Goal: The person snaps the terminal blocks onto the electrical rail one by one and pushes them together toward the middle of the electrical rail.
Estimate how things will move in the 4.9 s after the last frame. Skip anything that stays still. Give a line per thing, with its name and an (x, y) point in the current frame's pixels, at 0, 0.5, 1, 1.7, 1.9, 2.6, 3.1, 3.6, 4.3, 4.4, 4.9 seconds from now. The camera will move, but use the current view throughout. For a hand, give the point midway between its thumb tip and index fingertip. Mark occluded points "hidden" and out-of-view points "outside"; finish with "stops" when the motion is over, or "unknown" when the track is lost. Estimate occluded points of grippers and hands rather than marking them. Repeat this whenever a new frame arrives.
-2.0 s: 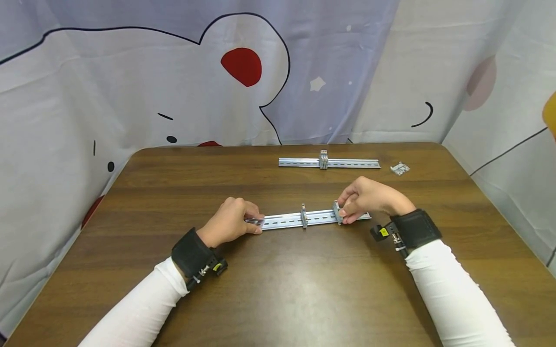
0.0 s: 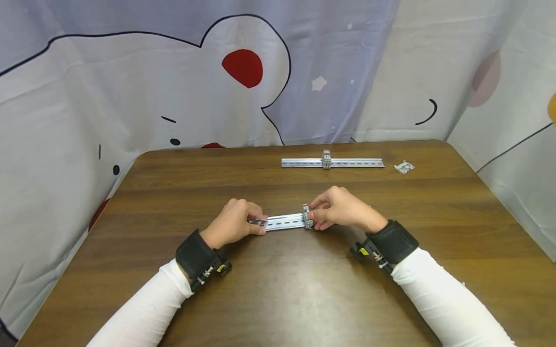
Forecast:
gray terminal block: (404, 168) (404, 168) (404, 168) (399, 172) (399, 174) (400, 180) (400, 189) (394, 207) (374, 213) stops
right hand: (305, 213) (329, 196) (364, 184) (386, 176) (386, 180) (393, 181) (390, 187) (385, 201) (368, 206) stops

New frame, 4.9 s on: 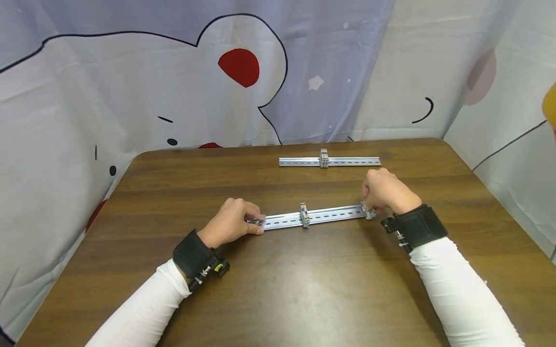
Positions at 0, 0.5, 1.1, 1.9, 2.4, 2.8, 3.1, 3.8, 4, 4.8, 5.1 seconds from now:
gray terminal block: (367, 210) (366, 210) (368, 207) (365, 208) (346, 210) (337, 211) (332, 212) (319, 213) (313, 213) (307, 215) (306, 215)
right hand: (361, 205) (357, 204) (366, 204) (363, 206) (345, 208) (336, 209) (331, 210) (318, 213) (312, 213) (305, 217) (306, 215)

